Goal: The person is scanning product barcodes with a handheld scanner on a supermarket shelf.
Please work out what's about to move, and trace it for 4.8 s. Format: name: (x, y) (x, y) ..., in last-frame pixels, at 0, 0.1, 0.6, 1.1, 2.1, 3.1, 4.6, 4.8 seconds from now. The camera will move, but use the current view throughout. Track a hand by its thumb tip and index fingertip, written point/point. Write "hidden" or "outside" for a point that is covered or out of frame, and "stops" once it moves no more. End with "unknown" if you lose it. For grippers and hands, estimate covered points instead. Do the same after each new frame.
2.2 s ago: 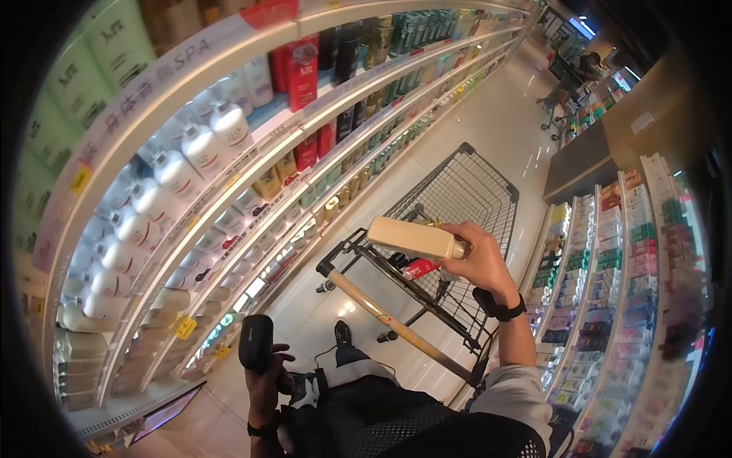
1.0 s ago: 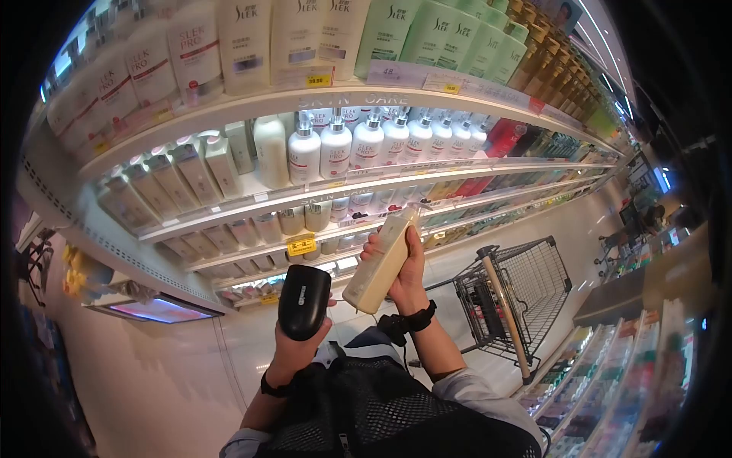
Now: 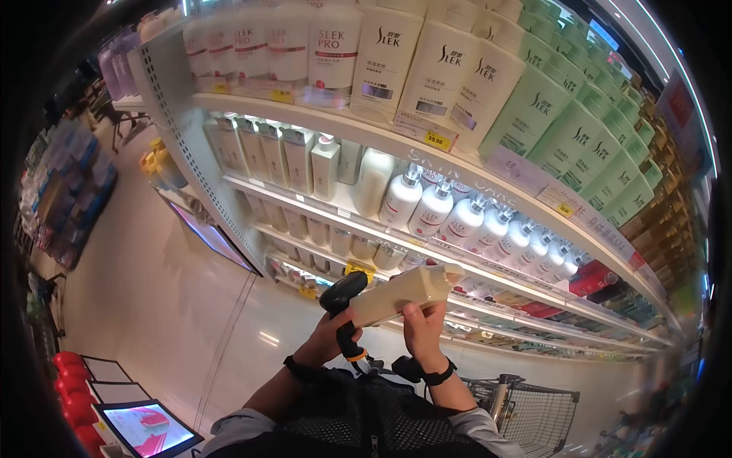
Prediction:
black handheld barcode scanner: (343, 293) (331, 295) (271, 296) (237, 295) (240, 293) (269, 294) (518, 362) (514, 362)
beige square pump bottle: (398, 294) (378, 298) (344, 199) (336, 178) (354, 182) (346, 169) hidden hidden
left hand: (349, 306)/(362, 302) (331, 302)/(356, 301) (275, 300)/(281, 304) (241, 302)/(248, 304) (245, 300)/(250, 303) (275, 305)/(278, 305) (520, 374)/(511, 369) (516, 373)/(507, 369)
right hand: (417, 297)/(433, 263) (395, 305)/(413, 267) (331, 212)/(344, 178) (326, 176)/(339, 149) (330, 164)/(343, 134) (353, 340)/(351, 335) (508, 433)/(514, 434) (509, 433)/(513, 434)

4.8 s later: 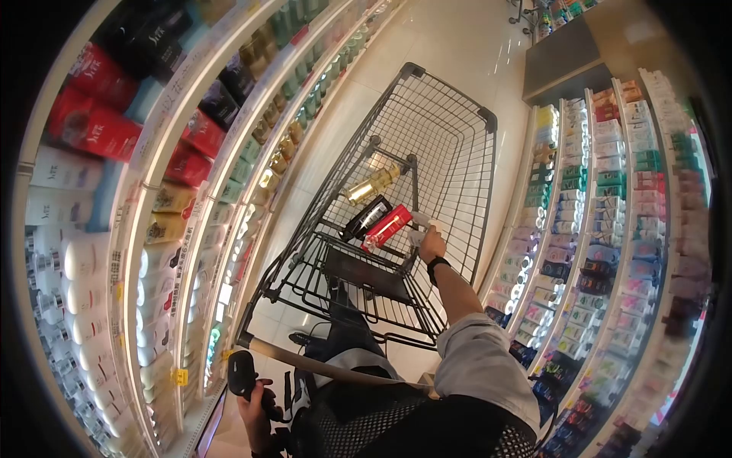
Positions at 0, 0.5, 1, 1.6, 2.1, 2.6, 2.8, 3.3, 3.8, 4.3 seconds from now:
black handheld barcode scanner: (241, 373) (208, 418) outside outside outside (185, 449) (191, 453) outside outside (205, 428)
white Slek shampoo bottle: (419, 235) (364, 304) (229, 452) (219, 432) (208, 426) (187, 420) (184, 426) (69, 277) (78, 246) (77, 244)
left hand: (258, 381)/(255, 373) (229, 429)/(225, 414) outside/(207, 456) outside outside outside/(189, 434) outside/(207, 441) outside/(207, 448) outside/(213, 451) (222, 436)/(218, 420)
right hand: (425, 237)/(430, 227) (393, 331)/(408, 306) outside (203, 446)/(194, 431) outside/(162, 436) outside/(165, 453) outside/(149, 455) (57, 316)/(42, 284) (64, 283)/(57, 247) (296, 321)/(291, 287)

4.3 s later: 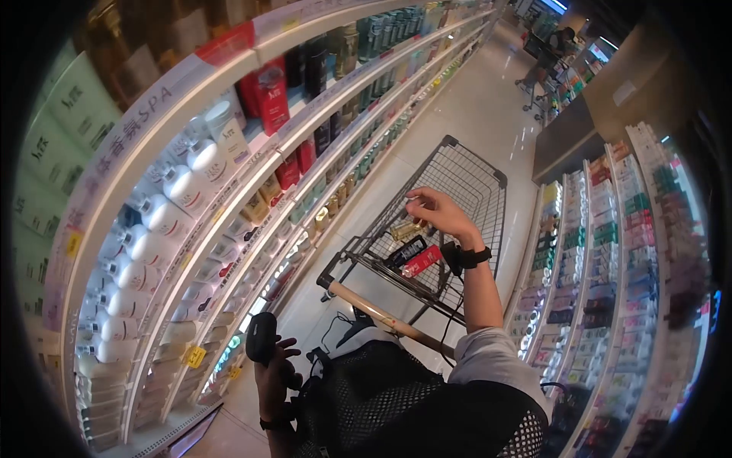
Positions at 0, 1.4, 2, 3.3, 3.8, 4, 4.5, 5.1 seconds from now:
black handheld barcode scanner: (261, 338) (303, 308) (240, 358) (256, 323) (262, 313) (262, 307) (253, 347) (259, 355)
white Slek shampoo bottle: hidden (472, 235) (315, 308) (320, 242) (300, 275) (301, 245) (262, 123) (255, 126)
left hand: (279, 346)/(277, 334) (328, 324)/(323, 307) (274, 370)/(259, 346) (298, 335)/(267, 304) (263, 321)/(295, 308) (267, 315)/(294, 308) (263, 350)/(270, 336) (271, 358)/(275, 345)
right hand: (411, 207)/(406, 197) (476, 230)/(486, 223) (320, 296)/(314, 284) (303, 245)/(292, 226) (297, 268)/(280, 231) (305, 242)/(286, 205) (259, 117)/(250, 93) (245, 112)/(231, 95)

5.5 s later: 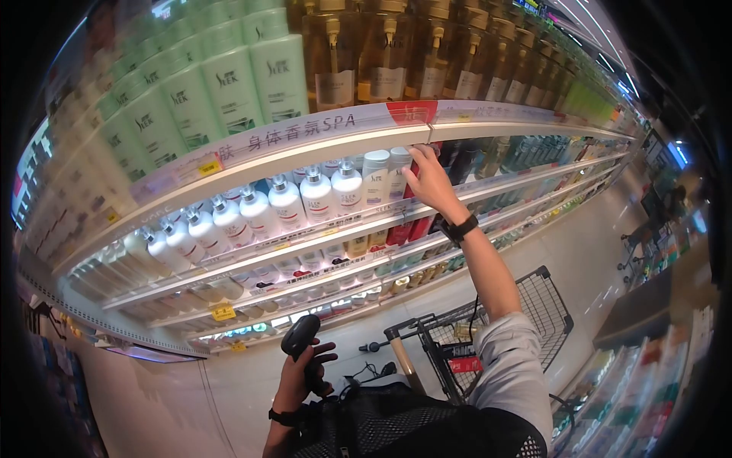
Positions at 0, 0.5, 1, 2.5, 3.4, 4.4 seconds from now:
black handheld barcode scanner: (300, 335) (341, 326) (342, 343) (248, 381) (219, 362) (209, 370)
beige square pump bottle: hidden hidden hidden (111, 284) (105, 308) (149, 333)
left hand: (310, 345)/(315, 339) (346, 340)/(349, 331) (346, 360)/(350, 359) (110, 286)/(92, 271) (99, 311)/(79, 292) (120, 314)/(148, 306)
right hand: (412, 173)/(415, 153) (423, 377)/(439, 363) (408, 374)/(419, 380) (243, 396)/(247, 399) (210, 374)/(216, 376) (201, 387)/(205, 383)

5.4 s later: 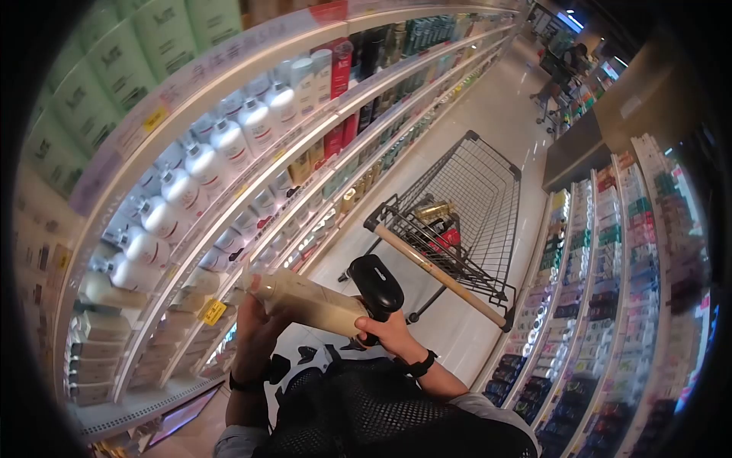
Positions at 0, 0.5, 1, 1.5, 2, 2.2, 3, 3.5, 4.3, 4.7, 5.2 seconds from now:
black handheld barcode scanner: (376, 284) (510, 265) (526, 265) (526, 260) (468, 283) (431, 293) (313, 366) (321, 365) (370, 319) (353, 357) (325, 304)
beige square pump bottle: (309, 302) (497, 191) (476, 239) (459, 252) stops
beige square pump bottle: (108, 342) (108, 342) (108, 342) (108, 342) (108, 342) (108, 342) (106, 342) (115, 353) (245, 368) (247, 340) (264, 311)
left hand: (292, 305)/(282, 274) (501, 194)/(498, 174) (480, 240)/(483, 235) (467, 236)/(470, 230) (489, 195)/(482, 186) (318, 284)/(308, 273) (105, 349)/(88, 364) (115, 360)/(100, 371) (205, 405)/(221, 347) (211, 368)/(233, 318) (253, 311)/(243, 272)
right hand: (355, 318)/(354, 297) (501, 275)/(505, 257) (519, 268)/(525, 253) (524, 264)/(522, 254) (456, 302)/(454, 293) (430, 325)/(430, 294) (313, 387)/(315, 387) (320, 385)/(324, 384) (375, 343)/(375, 342) (370, 381)/(357, 372) (322, 331)/(314, 323)

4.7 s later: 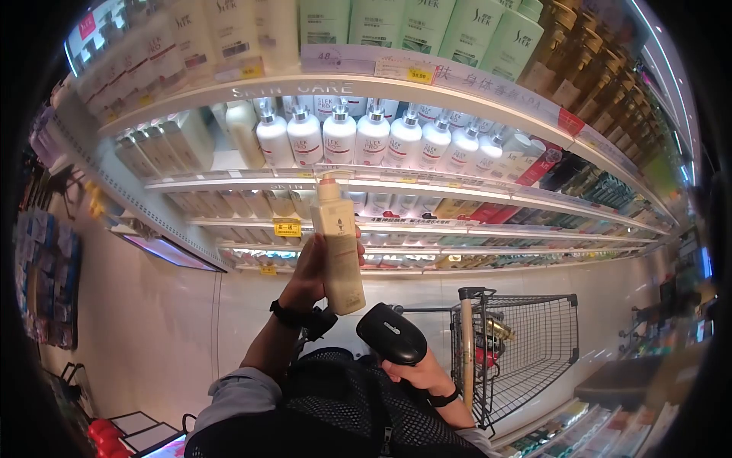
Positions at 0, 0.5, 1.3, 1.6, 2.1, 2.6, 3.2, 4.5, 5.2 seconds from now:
black handheld barcode scanner: (391, 334) (407, 285) (521, 403) (530, 413) (533, 409) (496, 397) (476, 264) (434, 271) (432, 277)
beige square pump bottle: (340, 248) (387, 234) (582, 363) (535, 370) (506, 361) (517, 352) (543, 328) hidden hidden
white Slek shampoo bottle: (527, 158) (527, 158) (527, 158) (527, 158) (527, 158) (527, 158) (527, 158) (521, 154) (541, 194)
left hand: (312, 231)/(354, 225) (375, 235)/(384, 210) (561, 359)/(571, 347) (521, 367)/(531, 366) (498, 355)/(503, 358) (555, 349)/(553, 344) (482, 283)/(487, 275) (444, 283)/(441, 274) (447, 291)/(442, 283)
right hand: (382, 362)/(380, 347) (390, 298)/(383, 291) (510, 403)/(530, 388) (530, 410)/(534, 401) (534, 413)/(533, 403) (478, 396)/(485, 391) (455, 296)/(480, 265) (538, 157)/(550, 136) (568, 191)/(582, 183)

